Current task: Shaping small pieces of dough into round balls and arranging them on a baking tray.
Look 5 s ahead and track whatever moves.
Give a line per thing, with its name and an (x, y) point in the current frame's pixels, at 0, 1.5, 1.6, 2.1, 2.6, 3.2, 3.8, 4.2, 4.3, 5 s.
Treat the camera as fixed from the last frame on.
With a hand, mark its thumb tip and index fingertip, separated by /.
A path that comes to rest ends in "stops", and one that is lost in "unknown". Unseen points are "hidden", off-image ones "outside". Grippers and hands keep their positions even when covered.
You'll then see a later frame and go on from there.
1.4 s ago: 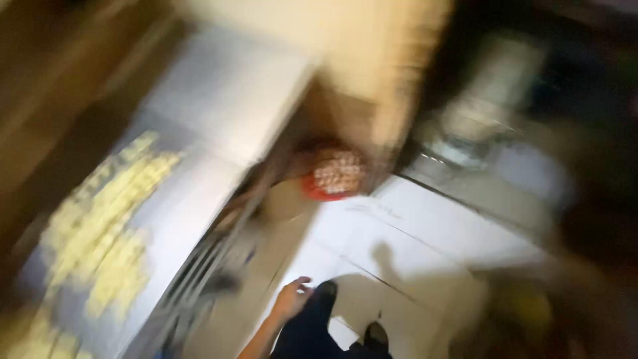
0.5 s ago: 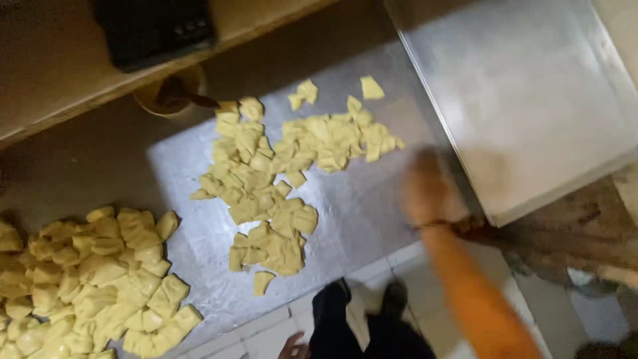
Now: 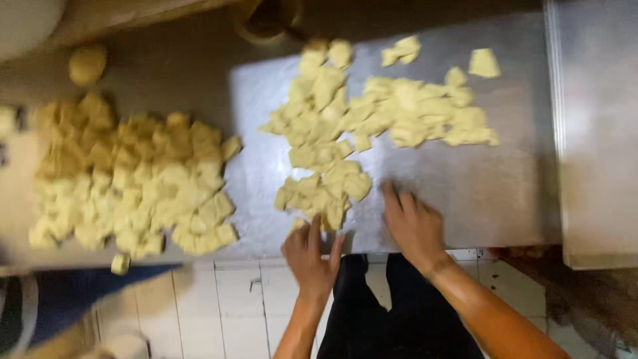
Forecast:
grey-brown cloth rag: (401, 191) (414, 218) (414, 217) (383, 214) (300, 249) (424, 95) (454, 26) stops
clump of yellow dough pieces: (321, 213) (321, 228) (320, 224) (515, 95) stops
left hand: (338, 236)/(316, 218) (315, 229)/(319, 218) (293, 224)/(312, 211) (567, 238)/(571, 203) (293, 274)/(283, 252) (495, 100)/(469, 80) (368, 229)/(365, 223) (311, 194)/(300, 165) (312, 201)/(300, 173) (337, 208)/(335, 193)
right hand: (394, 203)/(391, 184) (382, 234)/(391, 224) (378, 232)/(386, 220) (347, 241)/(353, 226) (294, 252)/(295, 244) (497, 275)/(492, 249) (460, 226)/(461, 211) (341, 188)/(337, 172) (374, 183)/(372, 161) (453, 218)/(463, 191)

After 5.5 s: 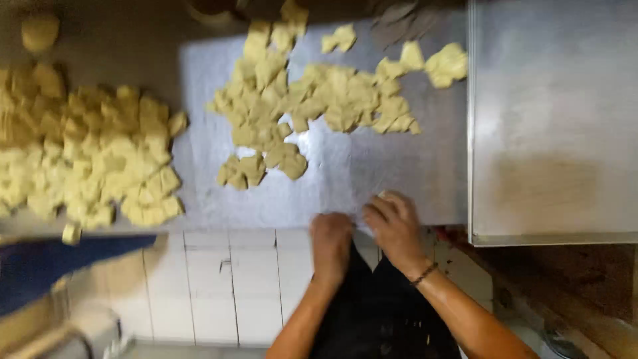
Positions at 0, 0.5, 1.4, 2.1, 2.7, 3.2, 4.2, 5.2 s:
small yellow dough piece: (381, 197) (409, 219) (394, 207) (415, 203) (417, 208) (433, 205) (392, 213) (489, 213)
small yellow dough piece: (332, 224) (315, 212) (348, 205) (332, 199) (331, 201) (335, 197) (364, 208) (481, 185)
left hand: (337, 227)/(336, 220) (319, 219)/(321, 205) (348, 212)/(355, 199) (343, 201)/(348, 197) (342, 198)/(347, 199) (346, 212)/(358, 194) (369, 224)/(367, 184) (476, 197)/(513, 154)
right hand: (379, 209)/(380, 203) (382, 223)/(379, 212) (393, 216)/(394, 206) (400, 208)/(401, 200) (408, 209)/(412, 199) (414, 209)/(422, 198) (382, 219)/(397, 196) (469, 219)/(513, 188)

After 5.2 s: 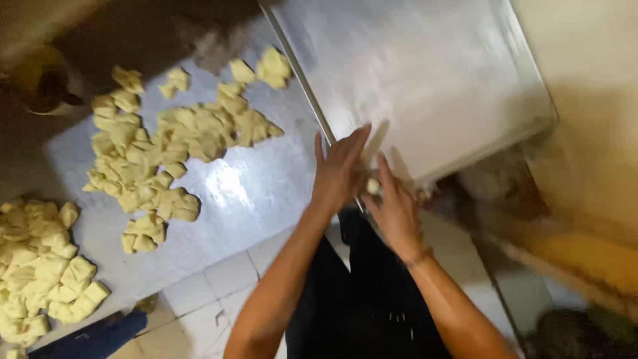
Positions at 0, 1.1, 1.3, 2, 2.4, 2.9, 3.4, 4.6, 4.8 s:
small yellow dough piece: (373, 185) (377, 198) stops
small yellow dough piece: hidden (254, 258) (266, 251) (319, 210) (310, 220) (303, 207) (316, 200) (306, 215) (302, 221)
small yellow dough piece: hidden (227, 258) (239, 241) (209, 257) (231, 253) (224, 232) (233, 234) (244, 227) (260, 238)
small yellow dough piece: hidden (282, 193) (294, 174) (308, 164) stops
left hand: (361, 174)/(362, 127) (229, 259)/(224, 245) (240, 243)/(237, 230) (227, 264)/(226, 254) (230, 253)/(230, 239) (242, 238)/(244, 235) (242, 237)/(246, 227) (264, 230)/(263, 222) (267, 239)/(269, 226)
right hand: (365, 196)/(383, 155) (305, 205)/(296, 185) (305, 193)/(298, 173) (308, 232)/(303, 221) (292, 238)/(286, 229) (298, 231)/(297, 221) (312, 207)/(310, 198) (299, 231)/(295, 223) (304, 223)/(302, 211)

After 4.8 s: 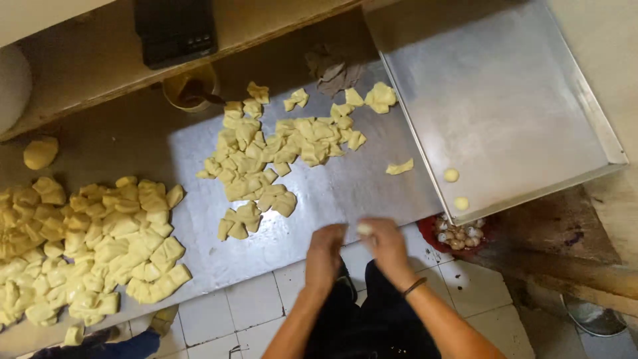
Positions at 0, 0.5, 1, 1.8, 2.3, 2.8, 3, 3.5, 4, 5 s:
small yellow dough piece: (365, 229) (380, 233) (396, 212) (366, 218) (431, 176) (430, 161) (430, 162) (436, 148) stops
small yellow dough piece: (329, 237) (315, 238) (299, 230) (330, 217) (378, 191) (442, 122) (443, 120) (434, 116) stops
small yellow dough piece: (400, 168) (400, 168) (400, 168) (400, 168) (400, 168) (395, 186) (393, 194) (389, 210) (306, 221) (338, 210)
small yellow dough piece: (356, 140) (356, 140) (356, 140) (356, 140) (356, 140) (356, 140) (356, 140) (356, 140) (374, 188) (367, 223)
left hand: (332, 241)/(336, 228) (323, 230)/(326, 223) (319, 225)/(319, 214) (340, 227)/(329, 205) (360, 206)/(339, 176) (415, 159)/(419, 113) (409, 160)/(412, 118) (378, 221)/(381, 206) (312, 236)/(313, 227) (332, 219)/(334, 209)
right hand: (367, 230)/(368, 219) (368, 231)/(371, 222) (385, 220)/(388, 205) (355, 228)/(366, 201) (411, 189)/(434, 160) (414, 179)/(434, 140) (413, 184)/(435, 141) (357, 158)/(367, 125) (363, 208)/(362, 202) (364, 229)/(363, 220)

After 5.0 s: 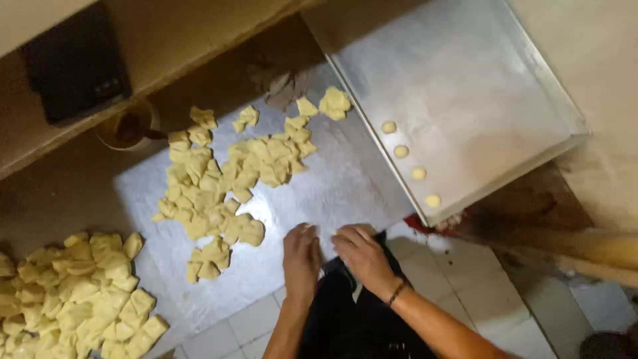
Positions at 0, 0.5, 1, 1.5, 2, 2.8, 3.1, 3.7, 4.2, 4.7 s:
small yellow dough piece: (307, 234) (290, 228) (284, 231) (309, 230) (300, 227) (310, 220) (314, 219) (360, 96) (368, 85) (368, 85)
small yellow dough piece: (342, 240) (360, 214) (369, 212) (349, 226) (364, 214) (349, 224) (336, 229) (373, 112) (369, 108) (381, 107)
left hand: (308, 239)/(308, 227) (305, 227)/(306, 219) (298, 228)/(298, 215) (312, 225)/(316, 218) (310, 228)/(309, 218) (323, 227)/(302, 203) (322, 227)/(308, 199) (362, 113)/(358, 60) (314, 130)/(303, 100) (315, 122)/(317, 90)
right hand: (342, 244)/(339, 235) (348, 221)/(347, 211) (355, 222)/(358, 211) (346, 229)/(345, 220) (355, 220)/(359, 203) (340, 234)/(350, 202) (337, 234)/(340, 203) (367, 124)/(373, 79) (365, 119)/(369, 78) (357, 122)/(363, 80)

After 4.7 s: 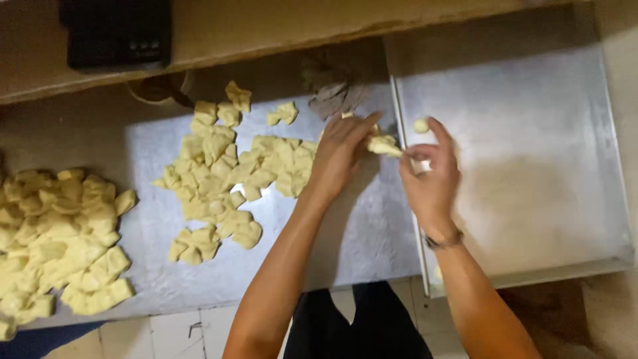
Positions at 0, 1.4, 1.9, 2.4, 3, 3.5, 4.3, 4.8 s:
small yellow dough piece: hidden (279, 271) (317, 259) (318, 266) (311, 257) (309, 264) (301, 254) (303, 230)
small yellow dough piece: hidden (293, 269) (378, 250) (354, 263) (353, 262) (344, 268) (366, 264) (385, 239)
left hand: (358, 146)/(372, 115) (279, 276)/(284, 258) (315, 273)/(322, 255) (319, 274)/(323, 263) (302, 257)/(309, 245) (314, 267)/(315, 257) (319, 253)/(320, 242) (312, 244)/(316, 231)
right hand: (401, 159)/(423, 121) (300, 271)/(288, 239) (370, 260)/(368, 247) (357, 263)/(355, 254) (352, 270)/(348, 260) (343, 270)/(342, 265) (357, 264)/(356, 255) (371, 248)/(373, 240)

